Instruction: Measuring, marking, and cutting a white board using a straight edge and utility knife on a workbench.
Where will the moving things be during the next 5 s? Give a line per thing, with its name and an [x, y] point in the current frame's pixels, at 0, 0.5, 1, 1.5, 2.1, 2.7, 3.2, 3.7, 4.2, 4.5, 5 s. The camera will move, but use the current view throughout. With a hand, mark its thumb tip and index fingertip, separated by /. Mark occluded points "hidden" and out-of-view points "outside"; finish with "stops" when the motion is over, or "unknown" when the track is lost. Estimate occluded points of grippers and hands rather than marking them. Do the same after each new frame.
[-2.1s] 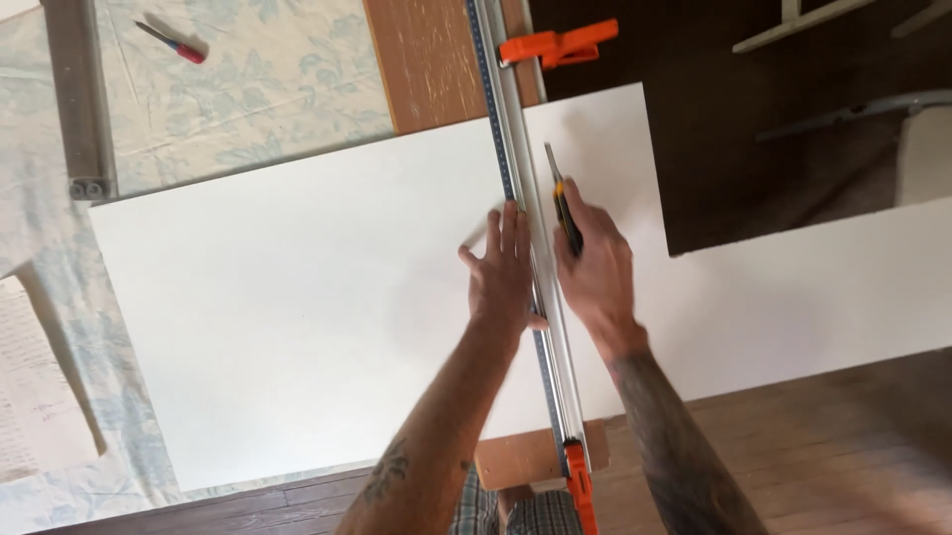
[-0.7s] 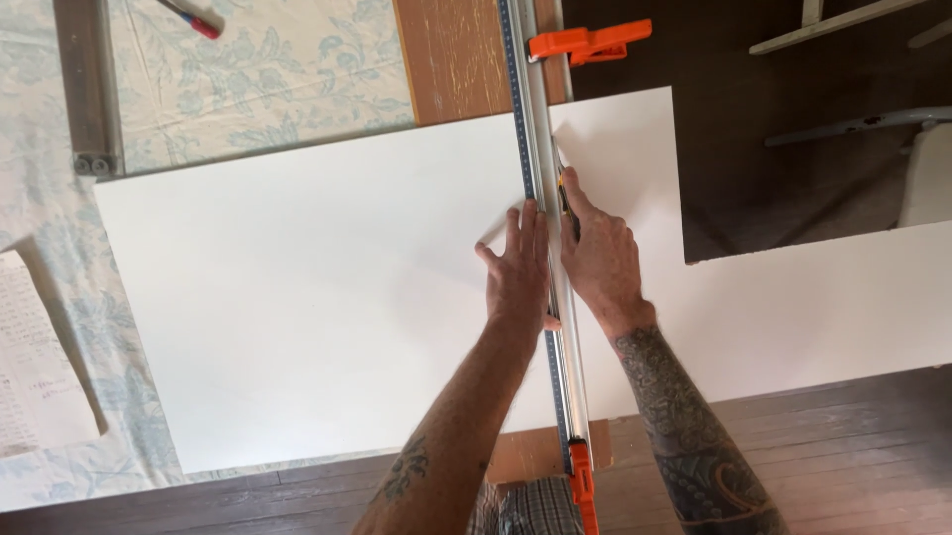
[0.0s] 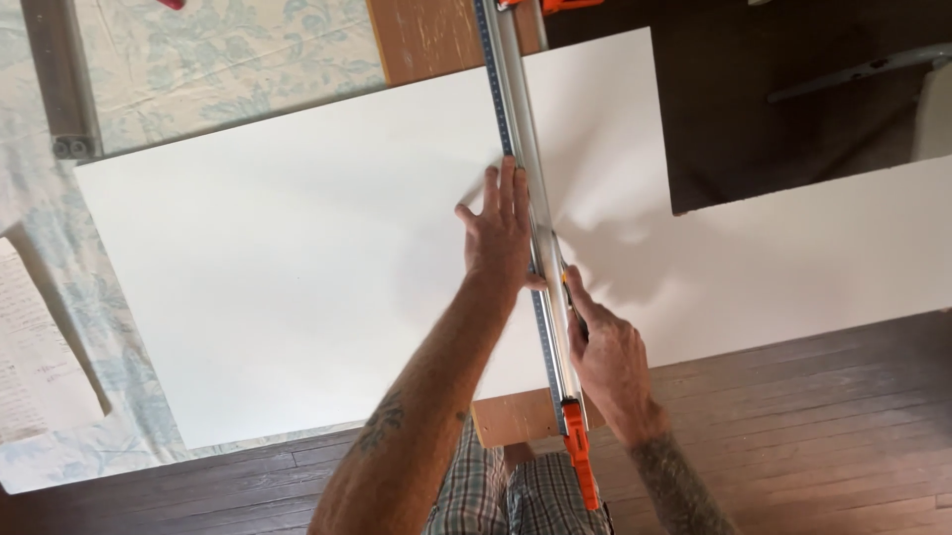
yellow and black utility knife: [568, 290] [583, 386] [595, 445] [599, 275] [537, 104] [544, 144] [564, 268] [585, 378] [606, 468] [593, 268] [537, 105]
right hand: [572, 315]/[565, 269] [584, 409]/[590, 363] [595, 468]/[599, 419] [596, 308]/[604, 256] [536, 128]/[533, 74] [546, 173]/[541, 123] [567, 293]/[564, 244] [584, 398]/[587, 353] [606, 483]/[607, 435] [591, 303]/[599, 250] [535, 132]/[535, 81]

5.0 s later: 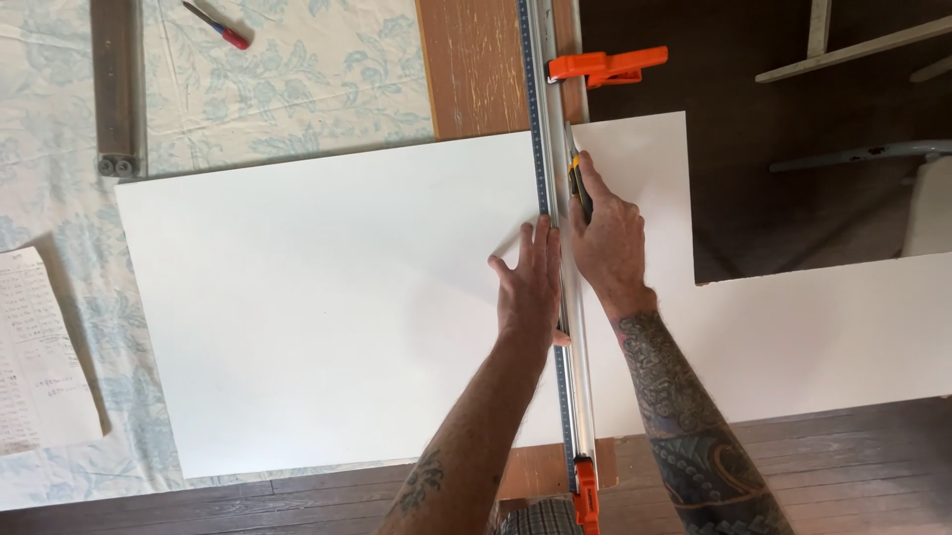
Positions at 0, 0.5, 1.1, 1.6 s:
yellow and black utility knife: [577, 178] [575, 186] [584, 303] [595, 456]
right hand: [573, 203]/[577, 157] [572, 206]/[573, 157] [583, 327]/[580, 278] [594, 478]/[602, 432]

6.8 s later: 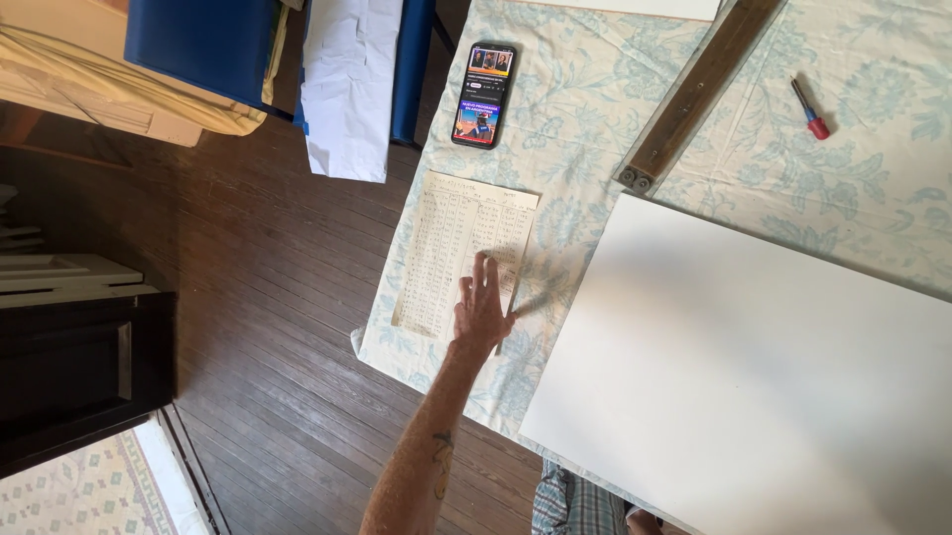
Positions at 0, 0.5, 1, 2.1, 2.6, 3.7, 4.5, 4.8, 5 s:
left hand: [519, 311]/[492, 262] [532, 311]/[490, 258] [531, 309]/[482, 252] outside outside outside outside outside outside

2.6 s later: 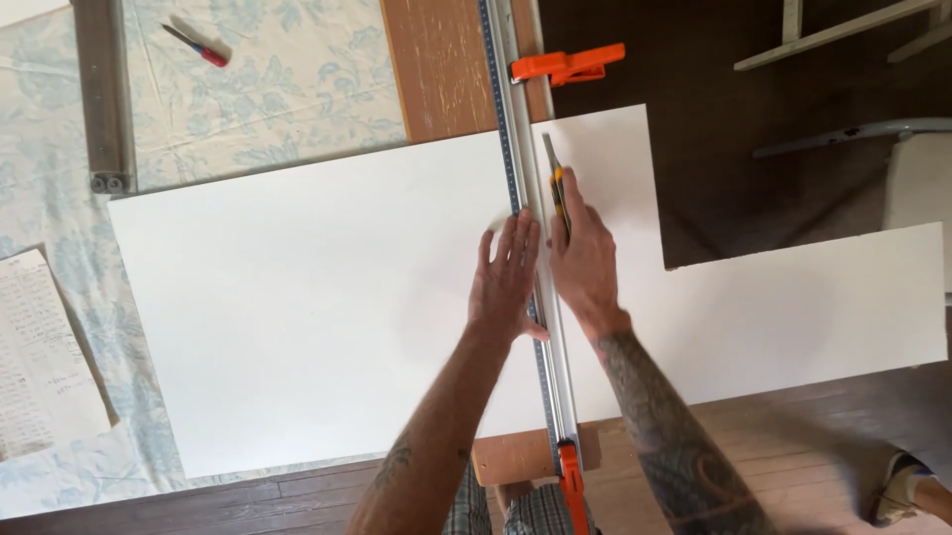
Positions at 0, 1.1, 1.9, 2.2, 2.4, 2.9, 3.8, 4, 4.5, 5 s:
yellow and black utility knife: [558, 190] [535, 174] [545, 247] [555, 308] [561, 358] [579, 472] [540, 172] [538, 172] [541, 214] [561, 359]
right hand: [560, 219]/[571, 172] [542, 200]/[537, 152] [551, 275]/[549, 225] [561, 337]/[559, 288] [567, 385]/[568, 337] [586, 507]/[590, 458] [543, 200]/[544, 152] [538, 198]/[538, 148] [548, 245]/[544, 195] [562, 388]/[569, 340]

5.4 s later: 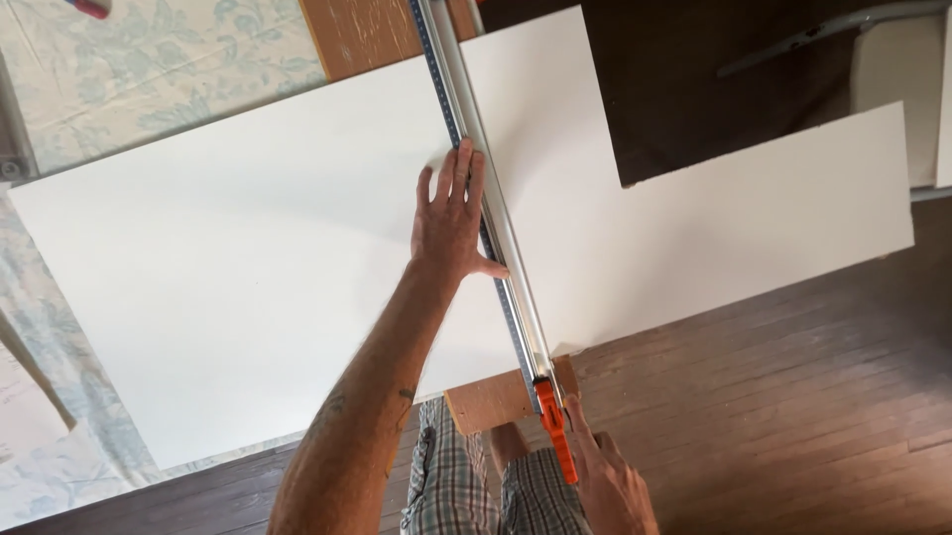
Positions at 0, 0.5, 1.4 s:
yellow and black utility knife: [568, 419] [500, 153] [488, 144]
right hand: [579, 452]/[578, 402] [507, 184]/[507, 128] [489, 165]/[490, 117]

